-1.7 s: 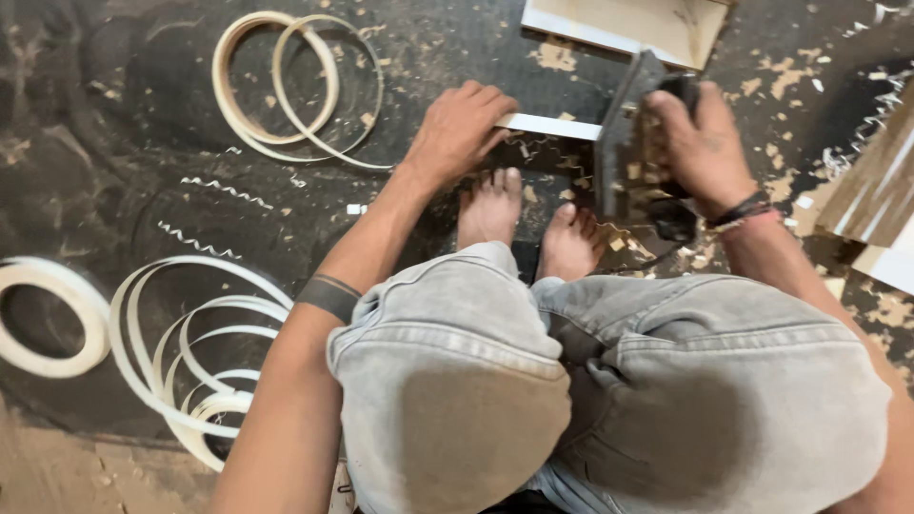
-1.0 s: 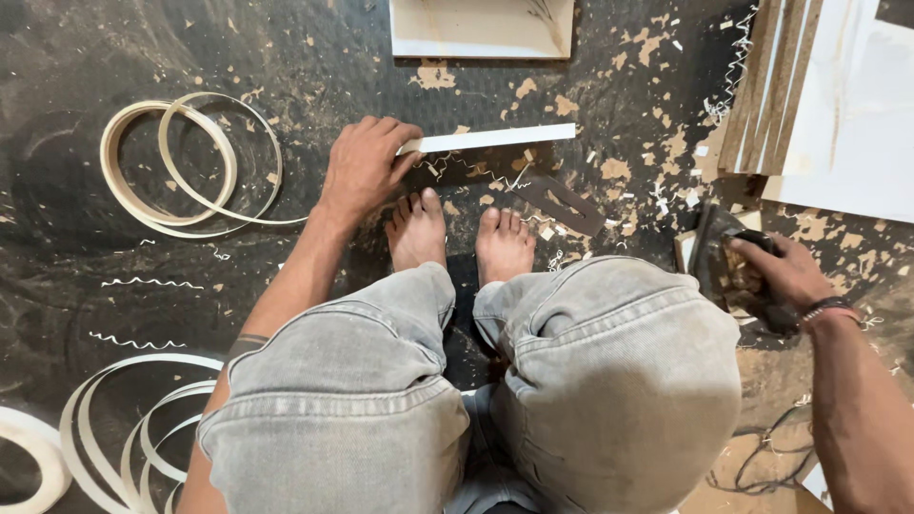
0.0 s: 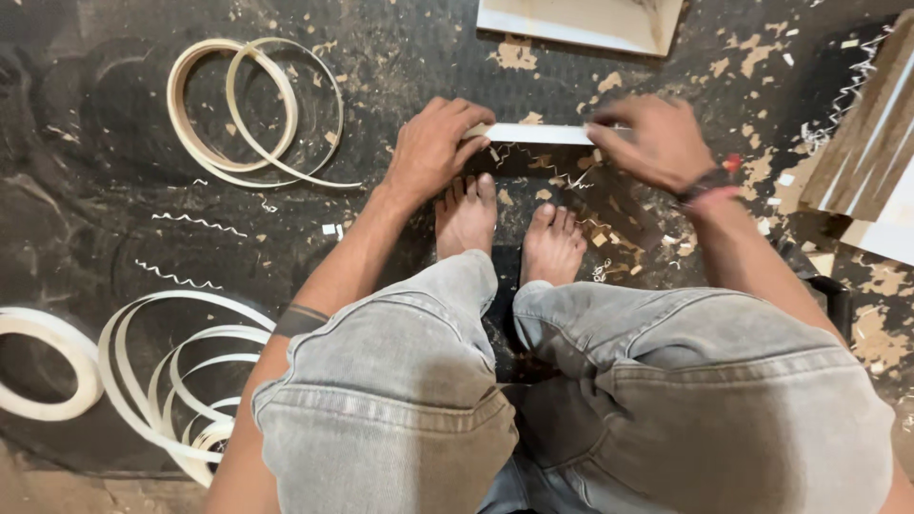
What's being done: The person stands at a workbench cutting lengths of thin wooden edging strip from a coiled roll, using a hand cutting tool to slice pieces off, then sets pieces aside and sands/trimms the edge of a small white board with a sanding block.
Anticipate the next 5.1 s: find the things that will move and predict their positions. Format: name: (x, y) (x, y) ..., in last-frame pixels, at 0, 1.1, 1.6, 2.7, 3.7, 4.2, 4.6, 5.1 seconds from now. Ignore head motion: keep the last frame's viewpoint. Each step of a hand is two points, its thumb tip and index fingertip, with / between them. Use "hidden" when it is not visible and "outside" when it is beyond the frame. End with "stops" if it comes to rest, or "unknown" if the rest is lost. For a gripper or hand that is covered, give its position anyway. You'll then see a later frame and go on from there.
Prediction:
small white marbled board: (550, 136) (532, 140) (536, 138) (565, 142) (564, 141) (570, 132) (558, 138) (517, 155)
flat metal plane blade: (628, 210) (628, 210) (628, 210) (628, 210) (628, 210) (628, 210) (628, 210) (608, 205)
left hand: (487, 142)/(488, 120) (562, 154)/(599, 89) (486, 135)/(491, 109) (479, 150)/(496, 101) (484, 149)/(496, 106) (511, 192)/(518, 114) (538, 120)/(545, 58) (450, 145)/(414, 108)
right hand: (582, 128)/(588, 121) (585, 105)/(595, 113) (566, 101)/(584, 127) (672, 127)/(656, 131) (641, 162)/(637, 165) (583, 144)/(588, 130) (600, 144)/(621, 104) (599, 221)/(628, 200)

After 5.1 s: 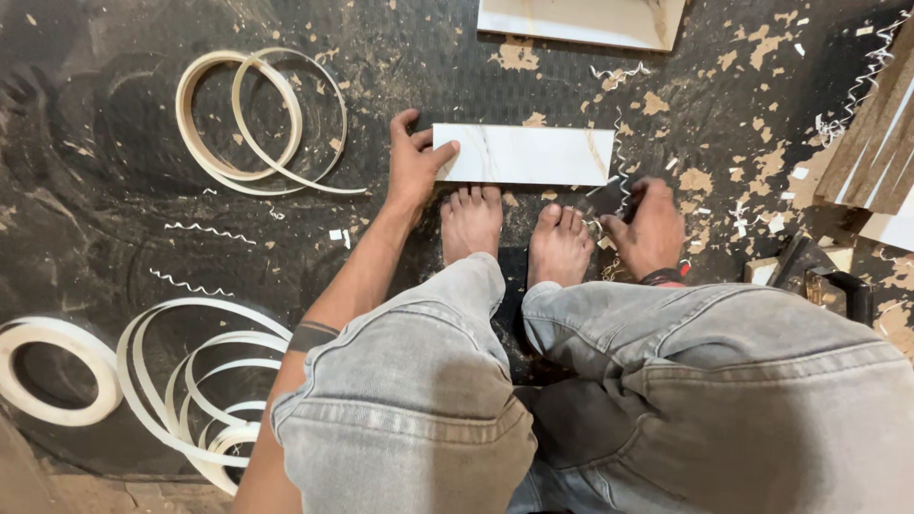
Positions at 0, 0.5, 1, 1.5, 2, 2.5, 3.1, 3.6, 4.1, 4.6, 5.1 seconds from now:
small white marbled board: (523, 154) (519, 158) (517, 161) (513, 166) (516, 159) (543, 160) (532, 166) outside hidden hidden hidden
small white marbled board: (580, 20) (580, 20) (580, 20) (580, 20) (580, 20) (580, 20) (580, 20) (580, 20) (580, 20) (564, 9) (527, 94)
flat metal plane blade: (617, 203) (656, 192) (618, 182) (613, 181) (639, 163) (597, 73) (685, 159) stops
left hand: (455, 147)/(418, 111) (450, 145)/(435, 112) (452, 140)/(438, 106) (449, 147)/(434, 116) (460, 143)/(442, 104) (500, 150)/(462, 76) (493, 157)/(481, 99) (479, 175)/(480, 144) (391, 174)/(394, 148) (273, 177)/(272, 148) (400, 161)/(395, 142)
right hand: (608, 219)/(637, 196) (668, 181)/(662, 171) (629, 174)/(626, 156) (629, 173)/(624, 157) (608, 160)/(594, 153) (599, 32)/(605, 47) (558, 217)/(591, 146) outside (767, 136)/(798, 106) (592, 92)/(612, 27) (595, 151)/(592, 107)

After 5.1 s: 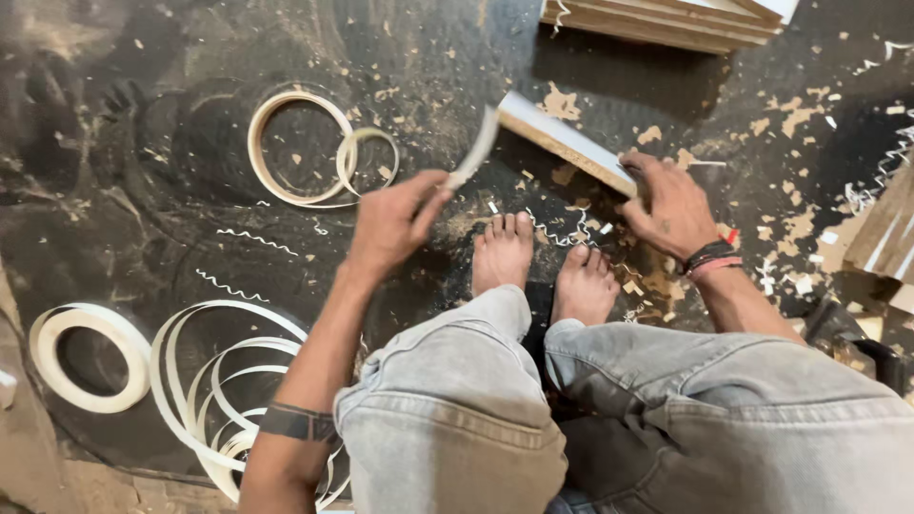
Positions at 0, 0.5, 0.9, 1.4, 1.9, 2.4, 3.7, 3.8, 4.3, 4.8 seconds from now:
black clothes iron: (854, 343) (854, 343) (854, 343) (854, 343) (854, 343) (854, 343) (845, 354) (847, 355) (782, 304) (699, 184)
small white marbled board: (571, 146) (589, 164) (601, 163) (588, 165) (586, 168) (606, 171) (603, 174) (602, 174) (606, 176) (618, 175)
left hand: (445, 195)/(443, 177) (562, 171)/(566, 159) (571, 160)/(573, 147) (517, 158)/(510, 141) (607, 190)/(633, 153) (607, 178)/(608, 167) (613, 180)/(615, 159) stops
right hand: (628, 201)/(628, 161) (657, 180)/(645, 157) (624, 181)/(635, 155) (655, 178)/(663, 162) (656, 178)/(661, 159) (666, 179)/(672, 156) (879, 359)/(884, 360) (877, 359)/(884, 363) (826, 299)/(827, 309) (728, 128)/(758, 133)

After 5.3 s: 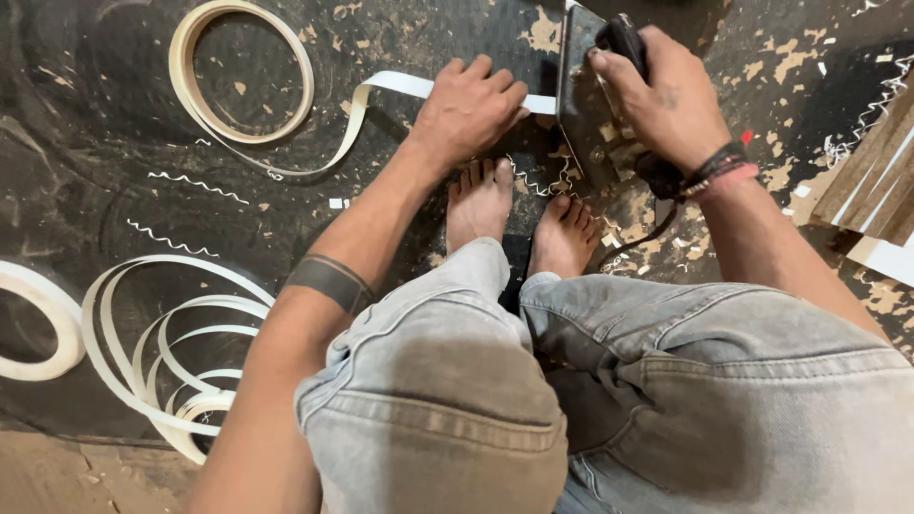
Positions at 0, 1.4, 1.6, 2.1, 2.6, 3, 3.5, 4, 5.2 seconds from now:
black clothes iron: (600, 103) (659, 117) (706, 114) (528, 94) (521, 88) (517, 91) (524, 89) (621, 101) (875, 299)
small white marbled board: (543, 109) (542, 99) (552, 98) (582, 96) (597, 88) (597, 88) (641, 97) (566, 92) (590, 96)
left hand: (522, 113)/(508, 99) (471, 87)/(459, 77) (471, 84)/(458, 76) (479, 77)/(472, 77) (488, 71)/(477, 68) (490, 67)/(476, 62) (392, 70)/(377, 24) (495, 91)/(499, 61) (495, 101)/(501, 73)
right hand: (609, 55)/(637, 59) (684, 61)/(699, 57) (733, 63)/(751, 63) (543, 46)/(569, 39) (529, 31)/(566, 24) (531, 32)/(561, 26) (524, 36)/(554, 20) (628, 57)/(647, 54) (670, 142)/(701, 95)

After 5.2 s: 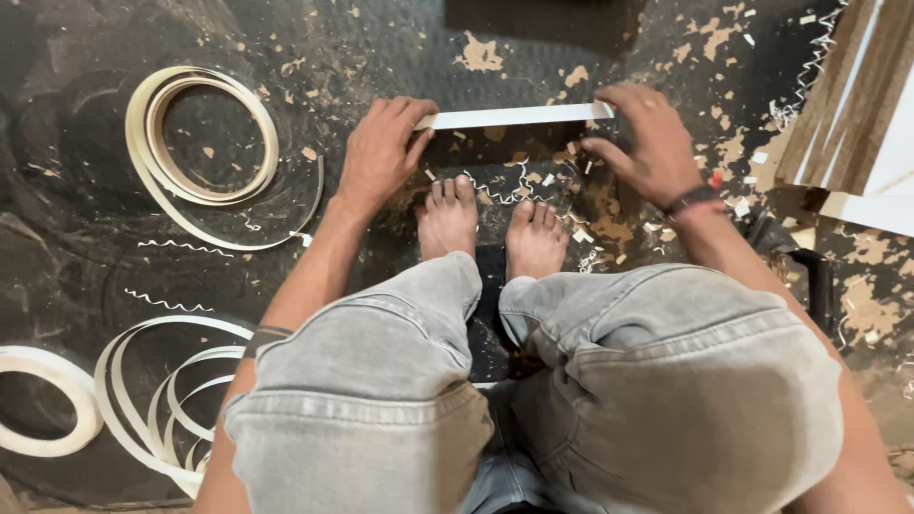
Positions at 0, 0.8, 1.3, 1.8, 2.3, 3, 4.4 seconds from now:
left hand: (431, 135)/(431, 110) (436, 123)/(437, 109) (432, 132)/(432, 120) (533, 139)/(551, 78) (457, 143)/(445, 103) (448, 150)/(443, 114) (443, 136)/(446, 111)
right hand: (596, 145)/(613, 99) (579, 121)/(575, 105) (506, 82)/(533, 106) (573, 58)/(584, 84) (560, 61)/(583, 94) (617, 39)/(593, 84) (624, 121)/(620, 119)

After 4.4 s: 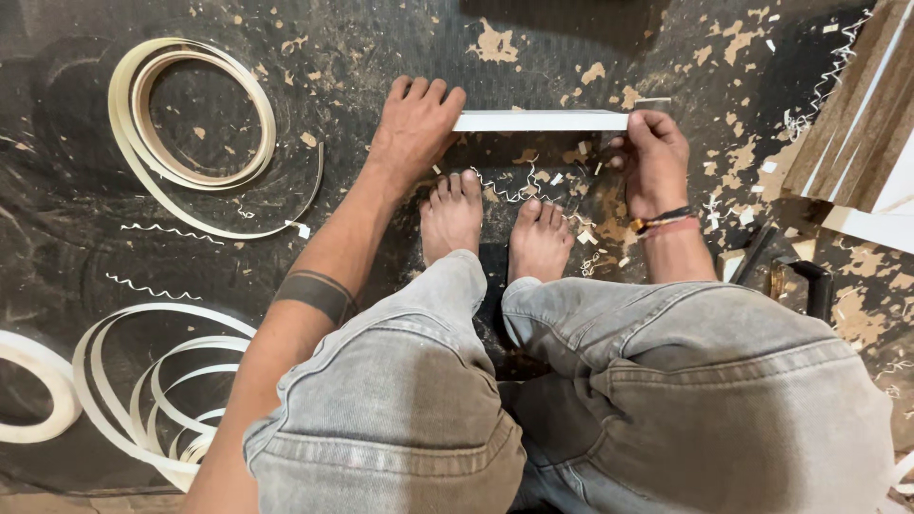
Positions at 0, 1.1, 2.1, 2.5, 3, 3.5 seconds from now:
small white marbled board: (536, 121) (487, 133) (486, 135) (489, 136) (493, 136) (511, 133)
flat metal plane blade: (651, 114) (659, 133) (581, 178) (578, 181) (564, 166) (563, 65)
left hand: (448, 127)/(453, 101) (438, 121)/(415, 58) (435, 129)/(410, 61) (442, 127)/(419, 59) (451, 125)/(430, 54) (481, 133)/(448, 44)
right hand: (635, 121)/(630, 119) (624, 150)/(662, 127) (590, 163)/(588, 151) (586, 153)/(579, 148) (568, 141)/(560, 136) (560, 36)/(556, 25)

